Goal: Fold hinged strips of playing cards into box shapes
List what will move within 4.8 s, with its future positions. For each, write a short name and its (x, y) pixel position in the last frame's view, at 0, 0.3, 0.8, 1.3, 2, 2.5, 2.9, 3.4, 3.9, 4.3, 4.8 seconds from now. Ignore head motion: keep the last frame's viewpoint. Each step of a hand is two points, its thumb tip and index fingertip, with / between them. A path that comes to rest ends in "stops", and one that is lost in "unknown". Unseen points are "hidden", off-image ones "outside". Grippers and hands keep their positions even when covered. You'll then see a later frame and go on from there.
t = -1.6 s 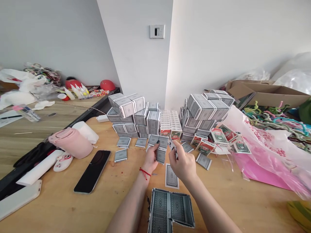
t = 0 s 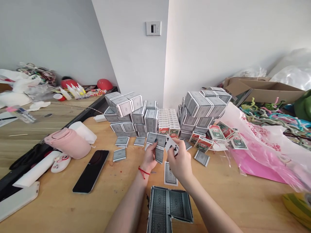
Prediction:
hinged strip of folded playing cards: (158, 144) (158, 144) (158, 144) (159, 145) (159, 145) (160, 148) (162, 148) (156, 148) (152, 153) (154, 154) (159, 158)
black clubs playing card: (172, 146) (173, 146) (175, 148) (175, 150) (175, 153) (176, 155) (177, 156) (172, 153) (168, 156) (168, 156) (170, 159)
left hand: (158, 142)/(159, 142) (157, 141)/(158, 142) (159, 143)/(158, 142) (160, 145)/(160, 142) (159, 144)/(159, 142) (162, 146)/(162, 144) (163, 147)/(164, 144) (150, 140)/(154, 137) (143, 137)/(146, 136) (147, 138)/(147, 136) (153, 141)/(153, 138)
right hand: (172, 149)/(172, 143) (174, 148)/(171, 142) (176, 145)/(173, 144) (178, 150)/(177, 153) (177, 148)/(177, 153) (177, 151)/(180, 155) (177, 150)/(180, 154) (171, 155)/(170, 158) (167, 156)/(170, 161) (168, 157)/(171, 161) (168, 158)/(172, 165)

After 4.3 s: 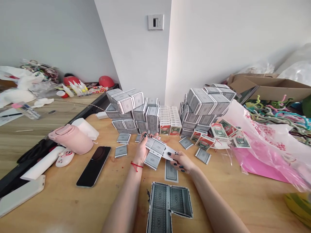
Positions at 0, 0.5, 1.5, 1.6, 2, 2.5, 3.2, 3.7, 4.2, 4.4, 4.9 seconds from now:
hinged strip of folded playing cards: (155, 151) (160, 155) (156, 153) (156, 153) (158, 152) (163, 146) (168, 142) stops
black clubs playing card: (169, 153) (171, 156) (169, 153) (169, 154) (171, 152) (178, 149) (179, 145) (178, 147) stops
left hand: (148, 135)/(148, 133) (154, 138)/(154, 136) (149, 135)/(150, 135) (149, 135)/(150, 136) (151, 136)/(151, 133) (156, 143)/(156, 141) (157, 142)/(159, 138) (162, 148)/(159, 142) (161, 148)/(160, 141) (161, 147)/(160, 141) (164, 148)/(160, 142)
right hand: (169, 154)/(172, 158) (169, 155)/(172, 162) (169, 155)/(171, 158) (169, 155)/(171, 159) (170, 152)/(171, 157) (179, 150)/(175, 146) (179, 145)/(180, 140) (177, 147)/(176, 146) (175, 147)/(176, 150) stops

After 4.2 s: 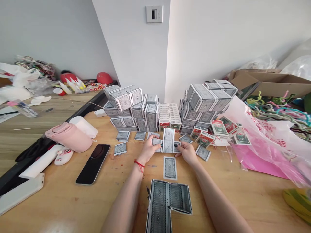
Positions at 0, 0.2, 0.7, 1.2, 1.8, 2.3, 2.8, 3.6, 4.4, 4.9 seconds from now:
hinged strip of folded playing cards: (167, 142) (168, 141) (168, 141) (168, 142) (170, 142) (170, 142) (170, 142) (170, 142) (164, 144) (160, 150)
black clubs playing card: (177, 146) (177, 146) (177, 146) (178, 146) (179, 146) (179, 146) (179, 146) hidden (175, 145) (171, 151)
left hand: (161, 146)/(159, 139) (161, 145)/(160, 139) (163, 145)/(160, 140) (165, 145)/(160, 140) (166, 146)/(161, 141) (166, 146)/(162, 141) (166, 146)/(162, 141) (166, 146)/(163, 141) (161, 142)/(154, 130) (159, 141)/(159, 133)
right hand: (175, 145)/(175, 148) (175, 145)/(175, 147) (175, 145)/(177, 146) (175, 145)/(176, 146) (174, 145)/(174, 144) (174, 145)/(175, 145) (173, 145)/(175, 145) (173, 146)/(174, 146) (177, 147)/(176, 139) (171, 149)/(172, 153)

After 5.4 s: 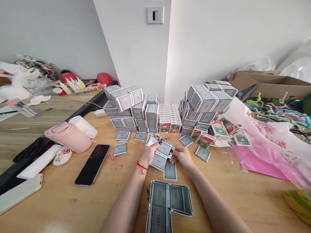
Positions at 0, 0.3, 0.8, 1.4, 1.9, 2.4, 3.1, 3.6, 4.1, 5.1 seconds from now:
hinged strip of folded playing cards: (161, 152) (162, 152) (162, 145) (163, 147) (163, 146) (163, 148) (153, 140) stops
black clubs playing card: (172, 152) (172, 152) (174, 145) (174, 145) hidden hidden hidden hidden hidden hidden
red hearts playing card: (170, 170) (170, 170) (170, 170) (170, 170) (170, 170) (170, 170) (170, 170) (170, 172) (175, 149) (169, 146)
left hand: (162, 144)/(157, 139) (163, 143)/(161, 137) (167, 145)/(168, 144) (170, 147)/(172, 148) (174, 153)/(175, 149) (175, 154)/(176, 154) (161, 141)/(164, 142) (160, 136)/(163, 139) (154, 136)/(156, 137) (155, 136)/(158, 137)
right hand: (169, 151)/(171, 153) (169, 149)/(171, 152) (176, 146)/(174, 149) (174, 147)/(175, 150) (172, 146)/(176, 150) (173, 146)/(174, 150) (168, 158)/(168, 155) (171, 171)/(173, 162) (183, 148)/(179, 149) (173, 145)/(176, 139)

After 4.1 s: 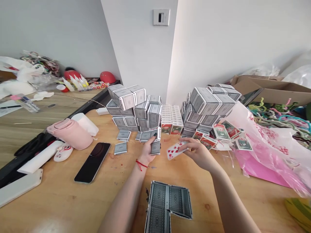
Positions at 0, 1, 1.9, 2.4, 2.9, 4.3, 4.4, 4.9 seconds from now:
hinged strip of folded playing cards: (153, 139) (153, 139) (157, 141) (160, 143) (170, 137) stops
red hearts playing card: (176, 150) (171, 147) (173, 152) (172, 153) (181, 148) stops
left hand: (155, 136)/(157, 138) (157, 137)/(159, 138) (162, 140)/(162, 141) (166, 142)/(167, 141) (170, 145)/(168, 143) (169, 148)/(168, 148) stops
right hand: (184, 150)/(179, 151) (174, 147)/(177, 141) (173, 151)/(174, 149) (167, 152)/(169, 152) (177, 146)/(179, 146) (180, 145)/(182, 147) stops

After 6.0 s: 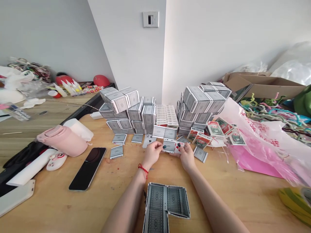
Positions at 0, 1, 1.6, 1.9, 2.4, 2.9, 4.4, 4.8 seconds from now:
hinged strip of folded playing cards: (166, 137) (166, 137) (166, 138) (166, 138) (166, 137) (163, 138) (157, 137) (162, 138)
red hearts playing card: (178, 148) (177, 148) (176, 148) (177, 148) (178, 147) (174, 149) (167, 147) (170, 150)
left hand: (166, 147)/(164, 148) (166, 148)/(163, 140) (166, 150)/(165, 141) (166, 150)/(165, 140) (166, 148)/(167, 144) (168, 149)/(167, 144) (166, 144)/(164, 141) (170, 149)/(169, 144)
right hand: (179, 143)/(182, 147) (174, 145)/(176, 148) (173, 147)/(177, 150) (174, 147)/(177, 149) (174, 145)/(177, 147) (171, 148)/(175, 151) (173, 147)/(169, 148) (168, 151)/(165, 154)

